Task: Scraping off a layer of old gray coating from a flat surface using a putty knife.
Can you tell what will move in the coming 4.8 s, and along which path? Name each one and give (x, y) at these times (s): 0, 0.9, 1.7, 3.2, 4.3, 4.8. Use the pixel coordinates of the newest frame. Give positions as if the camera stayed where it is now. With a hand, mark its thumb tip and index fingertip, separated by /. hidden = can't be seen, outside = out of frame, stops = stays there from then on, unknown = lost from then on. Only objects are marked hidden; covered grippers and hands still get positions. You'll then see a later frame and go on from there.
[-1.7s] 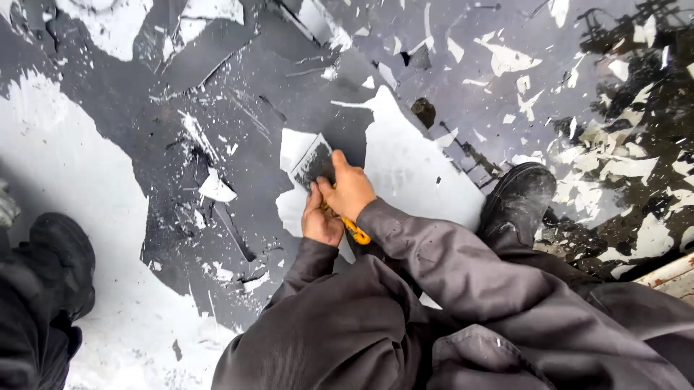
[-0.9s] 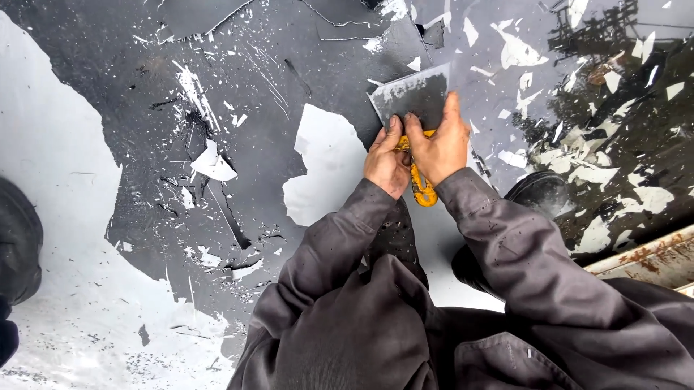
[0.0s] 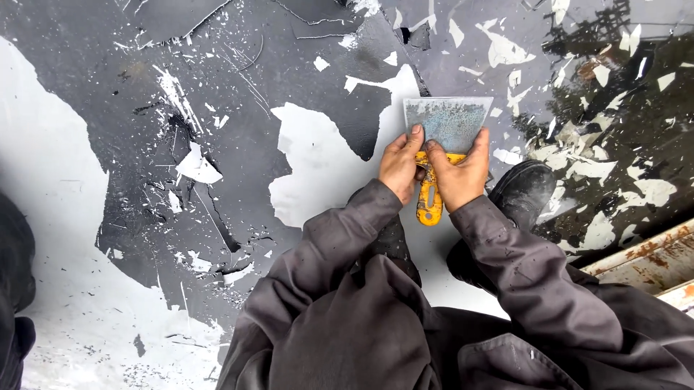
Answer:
putty knife with yellow handle: (441, 145) (322, 133) (349, 128) (420, 138) (430, 147) (406, 143)
left hand: (416, 127)/(426, 139) (312, 145)/(334, 128) (337, 152)/(356, 140) (393, 154)/(407, 143) (412, 160)/(423, 153) (390, 162)/(406, 154)
right hand: (431, 142)/(454, 126) (330, 142)/(343, 108) (341, 136)/(360, 108) (403, 142)/(424, 124) (418, 148)/(445, 137) (391, 140)/(414, 120)

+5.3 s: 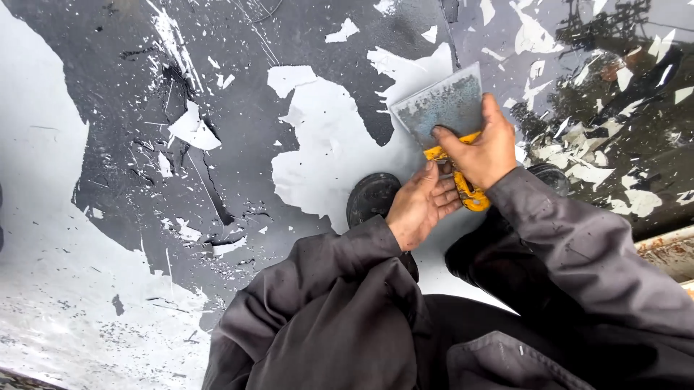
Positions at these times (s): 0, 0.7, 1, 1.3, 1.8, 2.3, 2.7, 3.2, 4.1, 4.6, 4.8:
putty knife with yellow handle: (448, 128) (352, 154) (440, 139) (445, 142) (353, 144) (449, 117) (431, 101) (453, 111) (443, 127) (429, 91) (428, 48)
left hand: (424, 160)/(446, 163) (380, 182)/(420, 179) (439, 176)/(473, 186) (446, 180)/(468, 184) (412, 184)/(434, 180) (441, 173)/(458, 170) (430, 163)/(449, 156) (463, 175)/(483, 180) (412, 132)/(426, 133) (411, 80)/(415, 84) (414, 27)/(415, 33)
right hand: (436, 131)/(463, 115) (357, 167)/(372, 139) (428, 145)/(454, 125) (434, 143)/(461, 124) (362, 161)/(372, 132) (437, 114)/(467, 99) (417, 100)/(449, 83) (443, 111)/(473, 92) (439, 114)/(453, 105) (430, 78)/(443, 68) (439, 28)/(451, 14)

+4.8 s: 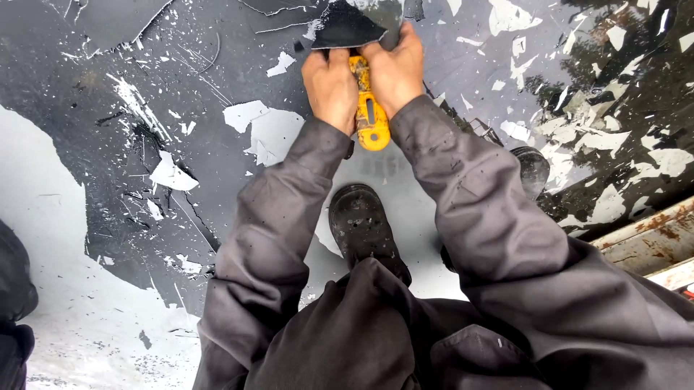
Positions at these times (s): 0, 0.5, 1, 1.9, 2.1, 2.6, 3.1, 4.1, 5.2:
putty knife with yellow handle: (363, 56) (418, 49) (363, 45) (639, 139) (618, 173) (395, 157) (352, 130) (382, 116) (365, 79)
left hand: (343, 40)/(350, 44) (379, 37)/(380, 23) (315, 54)/(294, 35) (407, 155)/(427, 104) (365, 180)/(370, 173) (370, 155)/(359, 160) (339, 98)/(348, 100) (359, 84)/(363, 87) (341, 48)/(345, 61)
right hand: (366, 37)/(377, 21) (432, 22)/(439, 9) (358, 21)/(376, 5) (624, 126)/(622, 121) (607, 167)/(631, 139) (402, 143)/(397, 129) (372, 126)/(364, 119) (391, 95)/(391, 85) (379, 57)/(374, 56)

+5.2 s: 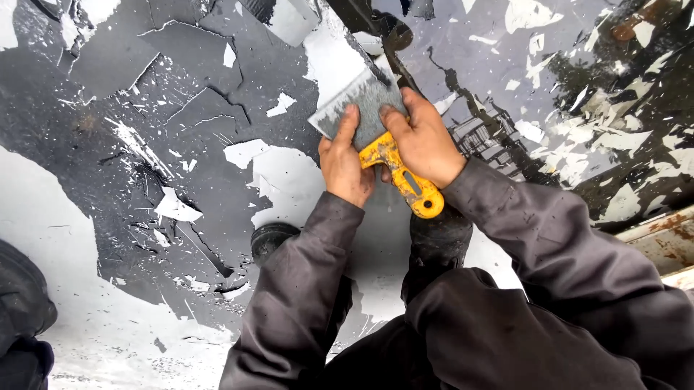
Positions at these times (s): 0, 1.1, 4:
putty knife with yellow handle: (374, 135) (361, 97) (372, 89)
left hand: (348, 109)/(353, 114) (330, 81)/(360, 74) (383, 113)/(357, 113)
right hand: (389, 116)/(383, 111) (358, 68)/(358, 60) (350, 52)/(353, 41)

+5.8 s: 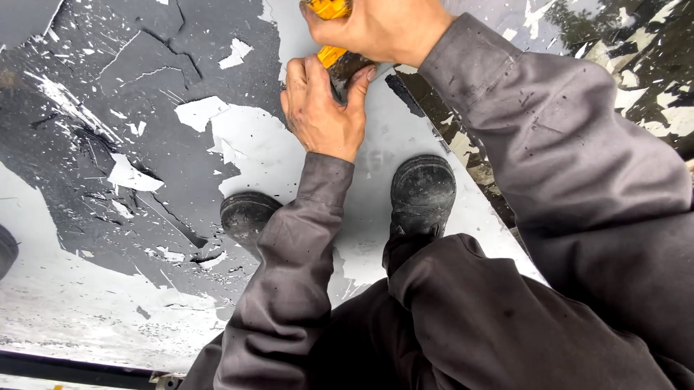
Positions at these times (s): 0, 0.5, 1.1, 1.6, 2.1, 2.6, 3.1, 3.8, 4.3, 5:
putty knife with yellow handle: (342, 54) (392, 64) (355, 42) (390, 65) (477, 214) (445, 208) (431, 177) (424, 168) (412, 163) (419, 179)
left hand: (370, 70)/(324, 61) (396, 98)/(360, 72) (371, 65)/(329, 57) (390, 94)/(360, 89) (429, 218)/(432, 218) (408, 190)/(412, 192) (420, 153)/(416, 154) (415, 141)/(412, 135) (412, 135)/(408, 126) (418, 147)/(416, 143)
right hand: (318, 23)/(321, 7) (382, 9)/outside (354, 7)/(350, 9) (382, 18)/(388, 13) (552, 281)/(533, 220) (455, 195)/(455, 169) (446, 159)/(453, 145) (436, 147)/(431, 137) (431, 144)/(425, 137) (441, 163)/(436, 154)

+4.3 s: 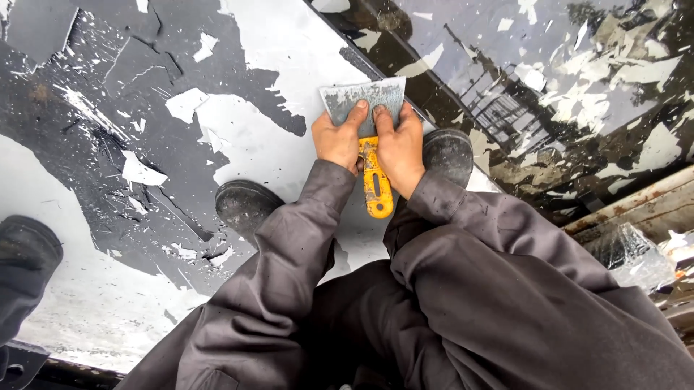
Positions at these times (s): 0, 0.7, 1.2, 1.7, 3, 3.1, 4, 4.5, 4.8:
putty knife with yellow handle: (369, 132) (374, 144) (378, 128) (370, 112) (354, 113) (351, 103) (340, 122) (344, 64) (361, 117)
left hand: (363, 103)/(362, 98) (368, 113)/(369, 113) (362, 102)/(362, 98) (361, 92)/(360, 85) (337, 86)/(335, 80) (331, 63)/(330, 59) (325, 86)/(330, 85) (318, 24)/(319, 19) (334, 88)/(341, 82)
right hand: (380, 109)/(377, 105) (387, 123)/(385, 117) (384, 96)/(383, 95) (386, 98)/(387, 93) (363, 97)/(363, 97) (359, 75)/(353, 75) (347, 105)/(343, 103) (354, 43)/(353, 38) (365, 92)/(361, 85)

